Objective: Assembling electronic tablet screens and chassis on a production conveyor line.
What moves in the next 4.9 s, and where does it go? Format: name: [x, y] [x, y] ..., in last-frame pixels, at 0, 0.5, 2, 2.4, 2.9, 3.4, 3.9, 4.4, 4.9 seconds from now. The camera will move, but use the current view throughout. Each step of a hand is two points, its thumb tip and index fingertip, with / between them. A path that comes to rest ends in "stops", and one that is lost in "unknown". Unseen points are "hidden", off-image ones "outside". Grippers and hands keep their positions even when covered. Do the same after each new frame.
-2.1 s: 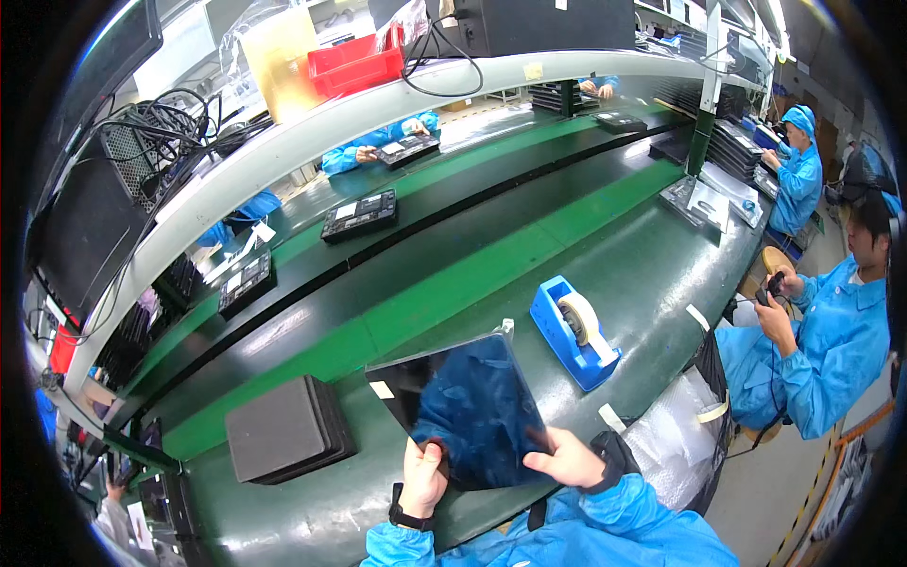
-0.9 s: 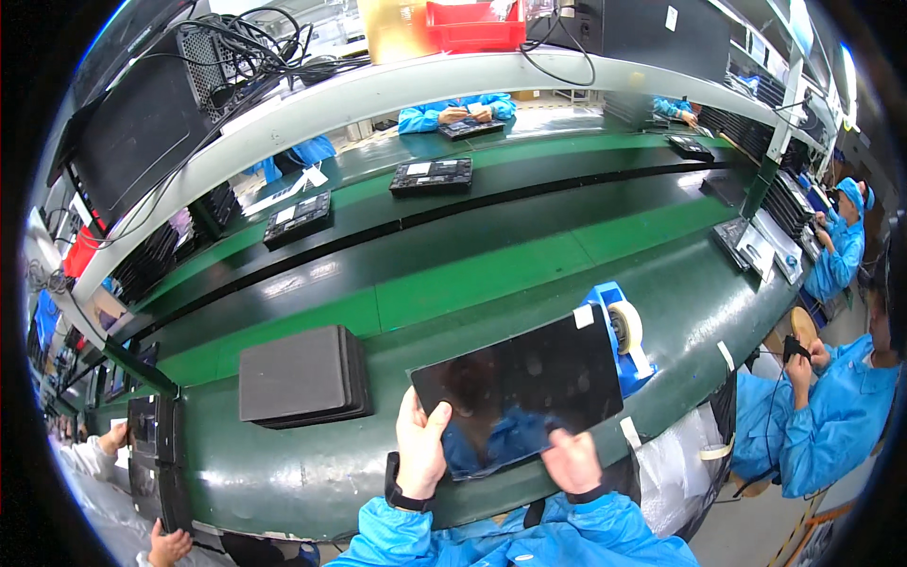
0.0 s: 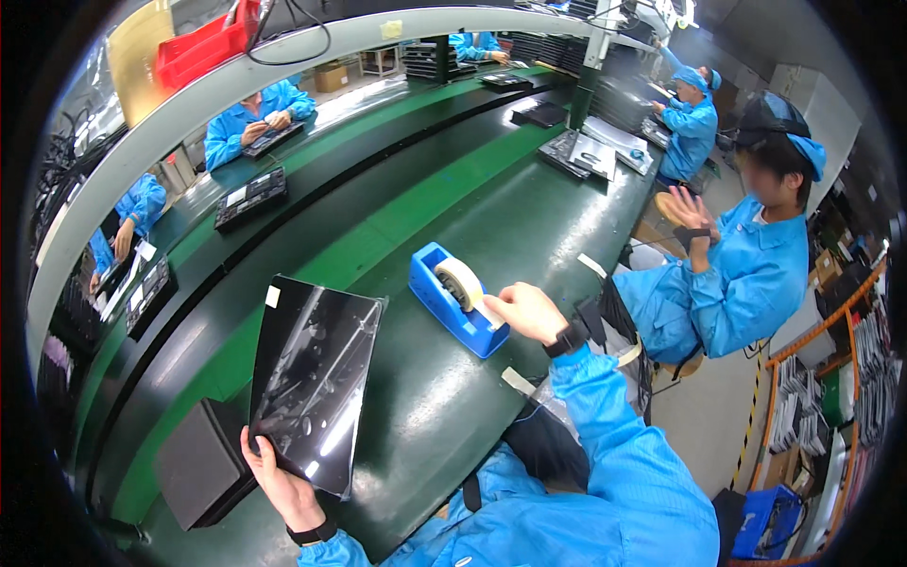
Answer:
black Acer tablet: [312, 383] [307, 379] [325, 380] [317, 374] [305, 369] [322, 363] [352, 357] [268, 276] [246, 292]
small piece of masking tape: hidden [499, 298] [363, 468] [365, 460] [362, 445] [371, 438] [361, 430] [252, 323] [228, 342]
left hand: [258, 438]/[249, 423] [253, 436]/[246, 422] [270, 436]/[257, 428] [268, 439]/[252, 428] [263, 437]/[245, 430] [275, 431]/[253, 424] [318, 409]/[321, 400] [227, 302]/[236, 301] [205, 327]/[202, 333]
right hand: [488, 301]/[501, 309] [505, 293]/[503, 309] [355, 474]/[351, 427] [355, 457]/[359, 455] [372, 456]/[370, 444] [356, 437]/[351, 447] [380, 386]/[363, 381] [478, 413]/[453, 410] [554, 401]/[535, 400]

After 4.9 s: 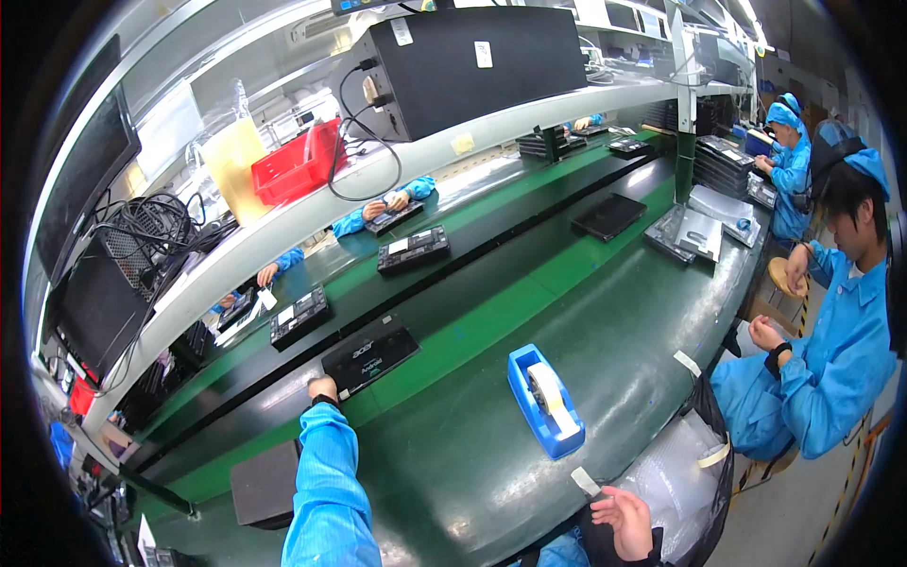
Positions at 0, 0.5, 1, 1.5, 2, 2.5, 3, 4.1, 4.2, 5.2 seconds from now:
black Acer tablet: [368, 356] [259, 416] stops
small piece of masking tape: [344, 394] [331, 406] stops
left hand: [325, 377]/[322, 381] [405, 493]/[400, 480] outside [249, 510]/[253, 502] [244, 512]/[245, 504] [248, 511]/[253, 507] [245, 514]/[250, 505] [325, 548]/[326, 542] [323, 547]/[325, 541] [329, 548]/[333, 543]
right hand: [620, 496]/[604, 493] [522, 485]/[511, 480] [517, 496]/[514, 496] [530, 487]/[526, 486] [533, 484]/[528, 482] [520, 488]/[527, 485] [523, 488]/[524, 483] [522, 481]/[527, 479] [520, 484]/[525, 482] [528, 473]/[526, 475]

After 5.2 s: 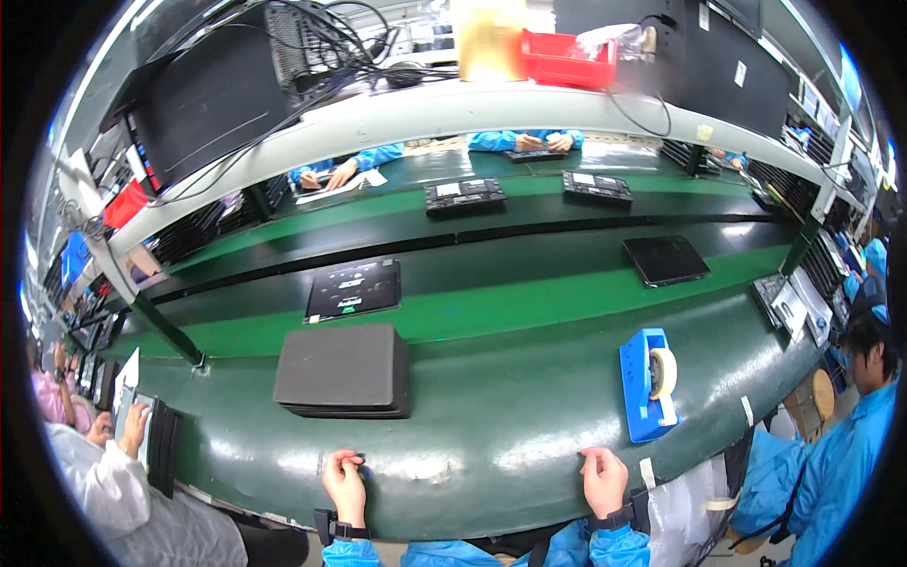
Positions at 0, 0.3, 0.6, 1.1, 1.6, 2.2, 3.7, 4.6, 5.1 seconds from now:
black Acer tablet: [666, 259] [666, 259] [666, 259] [666, 259] [666, 259] [666, 259] [666, 259] [622, 255] [481, 353]
left hand: [346, 459]/[352, 455] [338, 460]/[345, 457] [339, 458]/[345, 454] [332, 457]/[328, 448] [333, 453]/[328, 448] [327, 459]/[317, 447] [526, 294]/[525, 293] [549, 267]/[548, 268] [347, 303]/[362, 298]
right hand: [590, 455]/[587, 455] [583, 455]/[581, 454] [583, 456]/[581, 454] [578, 456]/[575, 452] [581, 456]/[577, 453] [583, 456]/[578, 453] [583, 465]/[580, 462] [585, 463]/[580, 460] [578, 433]/[566, 431]

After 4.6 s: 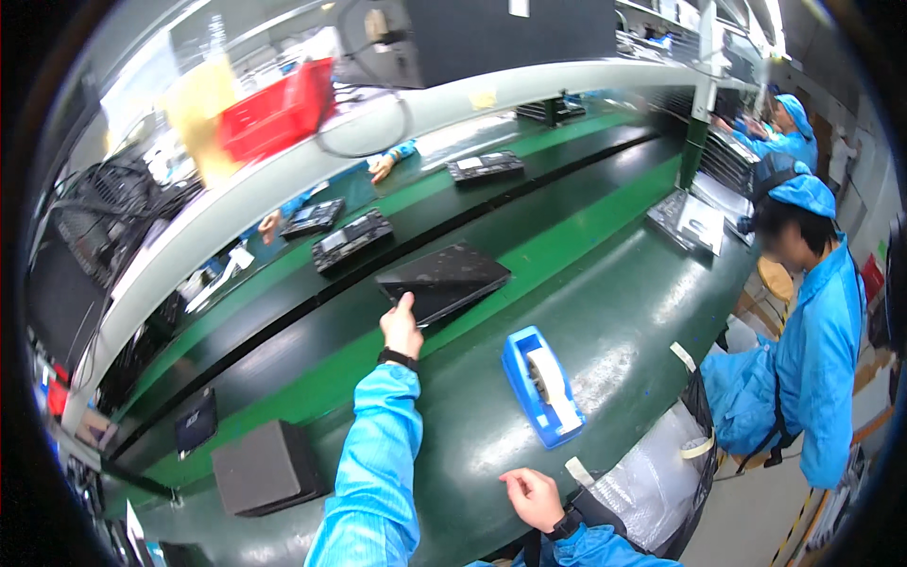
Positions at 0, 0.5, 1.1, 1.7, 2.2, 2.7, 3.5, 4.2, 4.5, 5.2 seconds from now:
black Acer tablet: [444, 281] [193, 532] [188, 534] [185, 525] [186, 528] [182, 534] [144, 556] outside outside [449, 549]
left hand: [413, 293]/[415, 293] [226, 418]/[237, 408] [218, 462]/[223, 460] [220, 462]/[223, 459] [217, 466]/[221, 464] [212, 458]/[221, 472] [187, 465]/[195, 459] [308, 506]/[299, 484] [364, 500]/[358, 488] [338, 492]/[341, 481]
right hand: [513, 479]/[508, 478] [477, 467]/[466, 466] [294, 457]/[304, 446] [293, 451]/[309, 442] [295, 451]/[308, 440] [296, 458]/[308, 444] [292, 453]/[300, 442] outside/[431, 559] outside [508, 530]/[499, 508]

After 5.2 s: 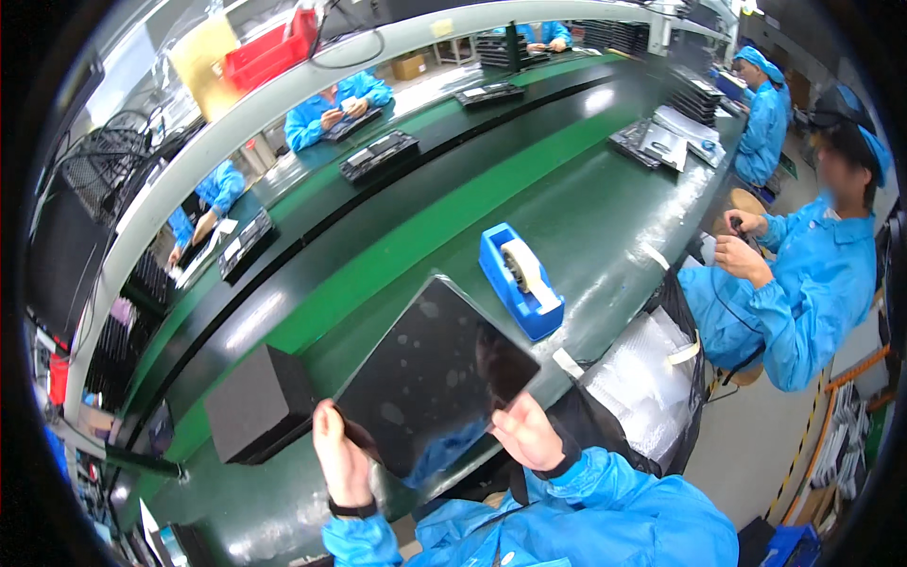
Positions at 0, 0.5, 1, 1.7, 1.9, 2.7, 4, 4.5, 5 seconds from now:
black Acer tablet: [432, 380] [466, 416] [430, 467] [442, 477] stops
small piece of masking tape: hidden hidden hidden hidden hidden [548, 305] [534, 462] [529, 470] [527, 473]
left hand: [330, 409]/[333, 399] [387, 441]/[348, 390] [397, 414]/[403, 379] [414, 410]/[418, 396] [413, 414]/[418, 400] [407, 415]/[412, 399] [415, 413]/[419, 399] [408, 415]/[411, 402] [407, 413]/[410, 400]
right hand: [499, 419]/[488, 398] [507, 406]/[494, 375] [443, 431]/[424, 419] [484, 388]/[485, 380] [557, 276]/[568, 278] [549, 312]/[549, 318] [528, 481]/[511, 438] [537, 482]/[532, 468] [537, 480]/[529, 467]

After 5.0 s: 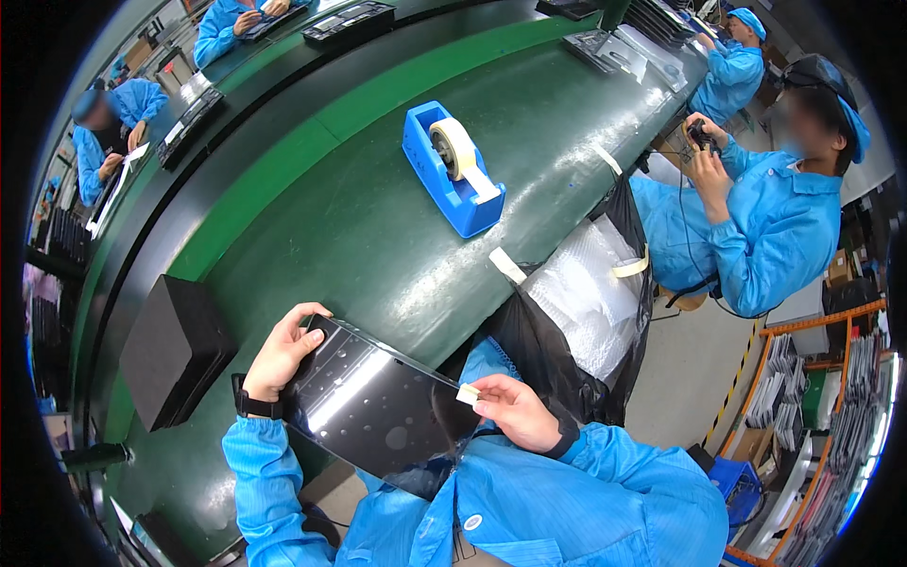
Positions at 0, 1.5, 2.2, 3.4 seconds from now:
right hand: [479, 403]/[469, 387] [469, 380]/[472, 378] stops

